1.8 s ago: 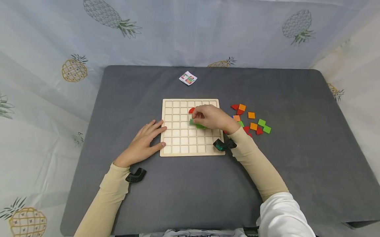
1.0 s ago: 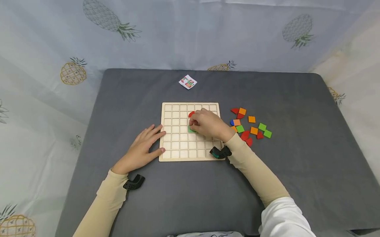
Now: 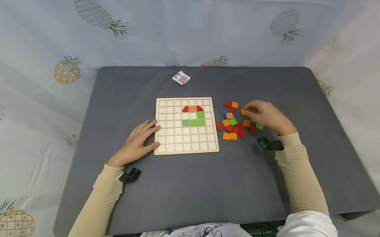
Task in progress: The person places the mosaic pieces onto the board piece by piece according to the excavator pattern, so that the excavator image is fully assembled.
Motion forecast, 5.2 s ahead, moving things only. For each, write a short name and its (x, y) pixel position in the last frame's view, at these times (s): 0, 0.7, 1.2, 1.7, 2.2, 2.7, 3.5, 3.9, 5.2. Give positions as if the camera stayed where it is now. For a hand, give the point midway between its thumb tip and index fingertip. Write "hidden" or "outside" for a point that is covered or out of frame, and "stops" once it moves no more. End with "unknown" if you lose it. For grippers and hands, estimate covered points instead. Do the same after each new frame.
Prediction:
green square tile: hidden (254, 117) (231, 96) (212, 91) (194, 95) (187, 111) (185, 115) stops
right hand: (246, 113) (254, 116) (234, 95) (214, 90) (195, 93) (186, 109) (184, 113) (184, 114) (227, 101)

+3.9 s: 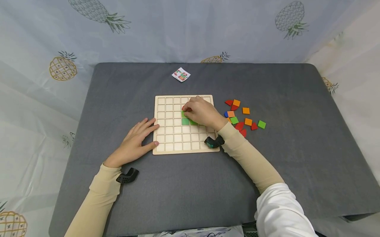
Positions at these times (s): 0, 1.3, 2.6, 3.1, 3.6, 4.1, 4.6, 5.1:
red quarter-circle tile: (229, 102) (228, 102) (193, 112) stops
right hand: (183, 113) (228, 100) (191, 115) (191, 116) (197, 108) (222, 95) (232, 107) (228, 116)

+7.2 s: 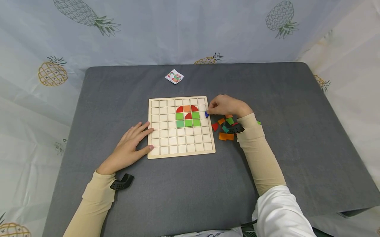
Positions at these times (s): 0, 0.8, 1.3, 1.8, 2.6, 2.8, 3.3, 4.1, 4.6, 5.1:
right hand: (210, 113) (208, 113) (206, 113) (211, 103) (231, 100) (231, 101) (231, 102) (232, 101) (232, 112) (227, 115)

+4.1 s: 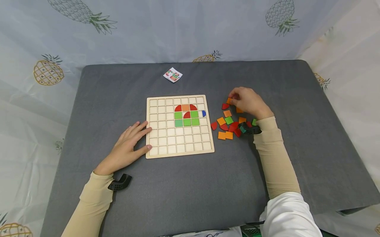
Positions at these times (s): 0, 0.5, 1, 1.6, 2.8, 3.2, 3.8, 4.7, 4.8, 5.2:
salmon square tile: (227, 113) (228, 114) (223, 112) (208, 115) (203, 121) stops
orange square tile: (230, 101) (230, 102) (230, 102) (230, 102) (230, 102) (230, 102) (229, 102) (221, 104) (217, 106) (203, 116)
right hand: (231, 100) (231, 111) (226, 115) (207, 117) (203, 120) (218, 101) (231, 100) (223, 103) (219, 105) (205, 115)

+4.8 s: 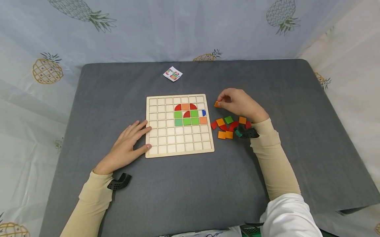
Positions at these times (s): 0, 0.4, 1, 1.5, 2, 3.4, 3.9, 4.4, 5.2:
orange square tile: (217, 105) (203, 115) (197, 129) stops
orange square tile: (240, 109) (240, 109) (240, 109) (240, 109) (240, 109) (240, 109) (238, 110) (237, 108) (206, 109)
right hand: (219, 104) (205, 114) (196, 127) (197, 128) (189, 125) (236, 100) (239, 106) (238, 108) (205, 111)

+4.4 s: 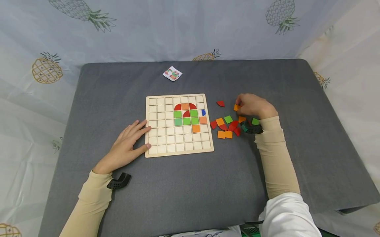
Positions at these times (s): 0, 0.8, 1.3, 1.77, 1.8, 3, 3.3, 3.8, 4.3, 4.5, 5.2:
orange square tile: (237, 108) (205, 108) (191, 121) (188, 128) stops
orange square tile: (220, 121) (220, 121) (220, 121) (220, 121) (220, 121) (220, 121) (220, 121) (218, 120) (217, 114) (216, 113) (211, 109)
right hand: (238, 108) (204, 110) (189, 123) (187, 129) (187, 129) (218, 96) (223, 104) (221, 116) (217, 115) (216, 114) (212, 106)

